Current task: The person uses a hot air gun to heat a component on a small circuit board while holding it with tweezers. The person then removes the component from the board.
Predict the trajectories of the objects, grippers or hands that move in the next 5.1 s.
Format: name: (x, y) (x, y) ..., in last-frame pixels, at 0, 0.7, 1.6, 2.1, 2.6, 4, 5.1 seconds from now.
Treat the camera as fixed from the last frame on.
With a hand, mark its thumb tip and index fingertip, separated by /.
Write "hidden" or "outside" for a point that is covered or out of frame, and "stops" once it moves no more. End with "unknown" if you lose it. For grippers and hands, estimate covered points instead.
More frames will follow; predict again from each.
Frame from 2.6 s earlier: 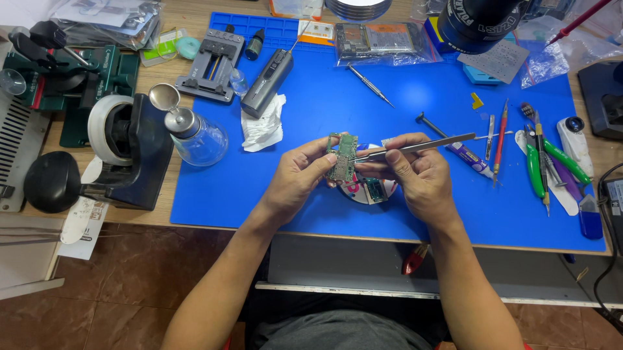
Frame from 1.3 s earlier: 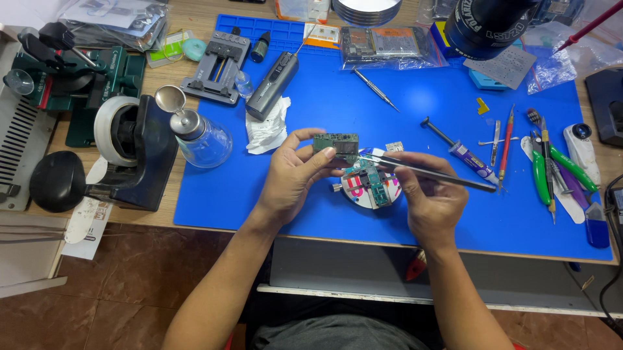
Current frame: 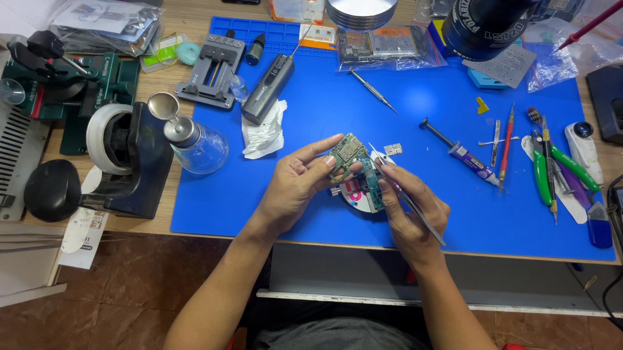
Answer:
long metal tweezers: (407, 197) (406, 203) (399, 211) (403, 212) (406, 217) (417, 195) (403, 209)
right hand: (383, 182)/(384, 167) (379, 182)/(378, 168) (373, 189)/(368, 176) (375, 191)/(371, 178) (375, 195)/(372, 182) (394, 180)/(393, 163) (375, 188)/(373, 171)

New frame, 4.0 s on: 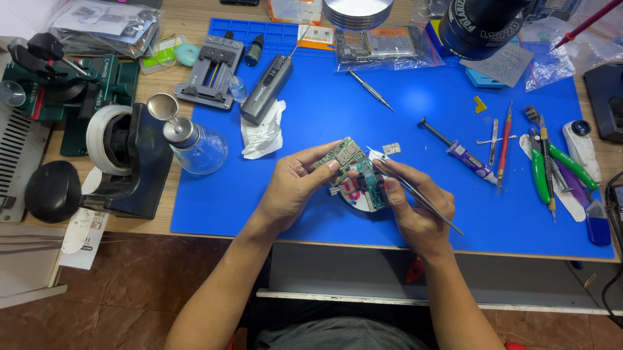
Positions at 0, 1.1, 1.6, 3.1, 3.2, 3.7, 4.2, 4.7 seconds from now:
small green circuit board with metal shield: (342, 158) (343, 159) (344, 156) (326, 160) (328, 156) (340, 155) stops
long metal tweezers: (416, 193) (401, 207) (409, 201) (421, 199) (420, 197) (406, 211) (405, 216) (402, 217)
left hand: (343, 165)/(347, 140) (334, 164)/(343, 139) (342, 166)/(343, 132) (326, 152)/(329, 138) (324, 150)/(331, 134) (340, 168)/(343, 132) stops
right hand: (392, 179)/(391, 162) (373, 187)/(372, 170) (381, 186)/(383, 166) (396, 185)/(403, 168) (392, 185)/(400, 167) (374, 195)/(376, 177) (372, 204)/(371, 187) (373, 202)/(370, 186)

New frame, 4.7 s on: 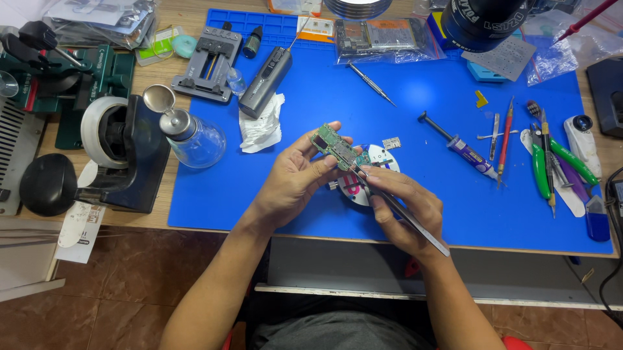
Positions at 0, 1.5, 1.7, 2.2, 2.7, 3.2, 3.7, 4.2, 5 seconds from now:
small green circuit board with metal shield: (336, 148) (334, 149) (333, 149) (335, 150) (339, 149) (342, 158) (348, 172) (345, 166) (310, 157)
long metal tweezers: (401, 212) (399, 212) (395, 212) (401, 215) (400, 214) (400, 215) (408, 213) (416, 211) (415, 211)
left hand: (337, 158)/(339, 122) (337, 162)/(340, 133) (335, 159)/(339, 133) (338, 162)/(341, 130) (339, 161)/(345, 127) (339, 166)/(353, 140) (343, 176)/(364, 156) (343, 179)/(360, 146) (351, 173)/(351, 155)
right hand: (371, 197)/(369, 180) (369, 194)/(364, 177) (366, 194)/(360, 178) (369, 197)/(368, 177) (368, 197)/(368, 177) (367, 195)/(366, 177) (380, 191)/(380, 172) (393, 188)/(392, 167) (379, 195)/(380, 174)

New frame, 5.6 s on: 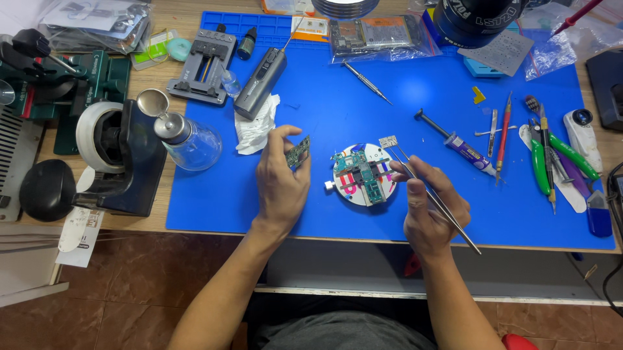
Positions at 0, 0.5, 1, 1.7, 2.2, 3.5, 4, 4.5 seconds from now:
small green circuit board with metal shield: (298, 153) (286, 147) (331, 140) (344, 154) stops
long metal tweezers: (434, 198) (432, 197) (421, 205) (404, 205) (404, 207) (393, 207) (391, 211) (391, 213)
left hand: (303, 149)/(300, 134) (284, 140)/(300, 134) (327, 144)/(333, 130) (338, 155)/(342, 130) (338, 157)/(341, 127) (338, 159)/(341, 128) (340, 160)/(341, 130) (342, 161)/(343, 129)
right hand: (415, 179)/(412, 159) (411, 177)/(411, 157) (391, 181)/(393, 163) (373, 187)/(378, 170) (375, 191)/(376, 174) (366, 187)/(362, 173) stops

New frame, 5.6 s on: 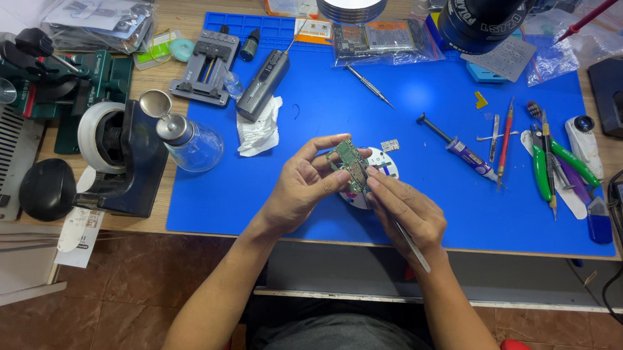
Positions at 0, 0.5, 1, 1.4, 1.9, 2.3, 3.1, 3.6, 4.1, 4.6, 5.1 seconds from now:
small green circuit board with metal shield: (349, 166) (352, 172) (348, 165) (339, 154) (341, 156) (343, 161) (350, 185) (319, 156) (334, 177) (320, 137) (285, 122)
long metal tweezers: (397, 222) (403, 228) (413, 225) (442, 189) (502, 155) (491, 133) (394, 176) (375, 149) (376, 160) (489, 170) (472, 171)
left hand: (351, 176)/(351, 135) (355, 185)/(356, 140) (357, 185)/(342, 139) (345, 167)/(324, 132) (339, 174)/(331, 130) (347, 183)/(334, 132) (348, 202)/(352, 151) (319, 163)/(325, 125) (331, 188)/(344, 146) (316, 148)/(306, 110) (293, 139)/(260, 110)
right hand: (369, 194)/(365, 184) (373, 199)/(369, 190) (385, 196)/(384, 184) (427, 160)/(427, 145) (469, 162)/(464, 146) (454, 158)/(472, 136) (388, 183)/(396, 169) (435, 164)/(428, 172) (376, 171)/(377, 152) (485, 167)/(497, 165) (468, 164)/(485, 166)

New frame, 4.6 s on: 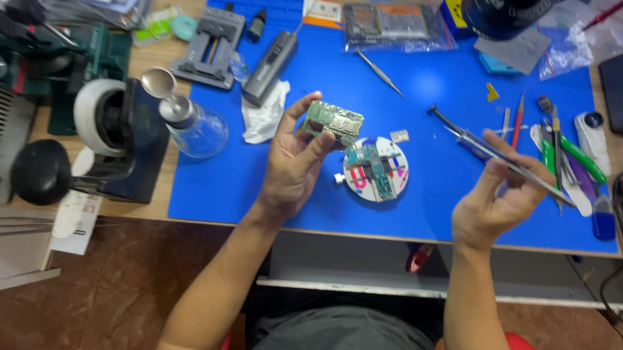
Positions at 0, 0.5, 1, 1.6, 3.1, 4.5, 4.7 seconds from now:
small green circuit board with metal shield: (334, 123) (298, 107) (295, 110) (333, 136) (344, 145) (347, 145) (350, 147)
long metal tweezers: (508, 162) (487, 163) (481, 162) stops
left hand: (330, 136)/(319, 96) (306, 125)/(272, 94) (302, 126)/(268, 100) (326, 147)/(322, 151) (333, 154)/(334, 164) (331, 153)/(339, 164) (337, 154)/(342, 163)
right hand: (505, 159)/(516, 158) (483, 156)/(501, 159) (477, 156)/(495, 160) (474, 156)/(491, 159) stops

